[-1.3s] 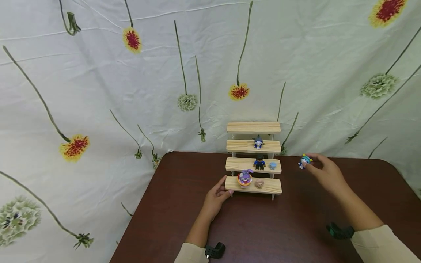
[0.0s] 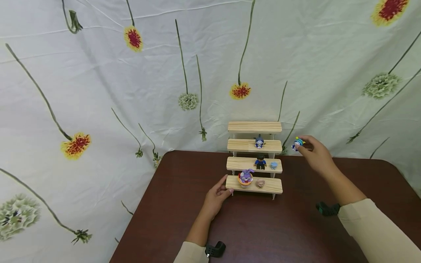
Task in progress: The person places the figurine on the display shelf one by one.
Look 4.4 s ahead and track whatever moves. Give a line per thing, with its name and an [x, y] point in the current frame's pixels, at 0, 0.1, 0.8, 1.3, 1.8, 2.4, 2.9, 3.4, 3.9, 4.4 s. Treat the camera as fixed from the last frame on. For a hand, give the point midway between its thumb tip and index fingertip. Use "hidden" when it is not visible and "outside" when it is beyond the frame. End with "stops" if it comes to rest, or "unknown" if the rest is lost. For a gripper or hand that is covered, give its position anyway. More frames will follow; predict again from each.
small figurine with turquoise hat: [298, 144] [297, 142] [293, 134] [288, 127] [282, 124] [277, 123] stops
right hand: [287, 140] [286, 139] [283, 131] [279, 125] [274, 122] [269, 120] [268, 120] [268, 121] [272, 119] [280, 121]

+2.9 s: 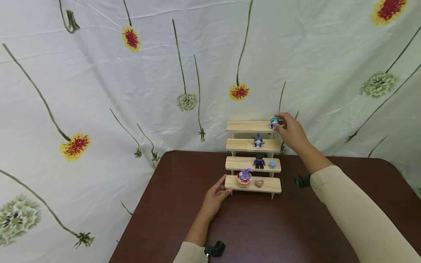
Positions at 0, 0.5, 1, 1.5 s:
right hand: [266, 119] [266, 121] [271, 118] [278, 120]

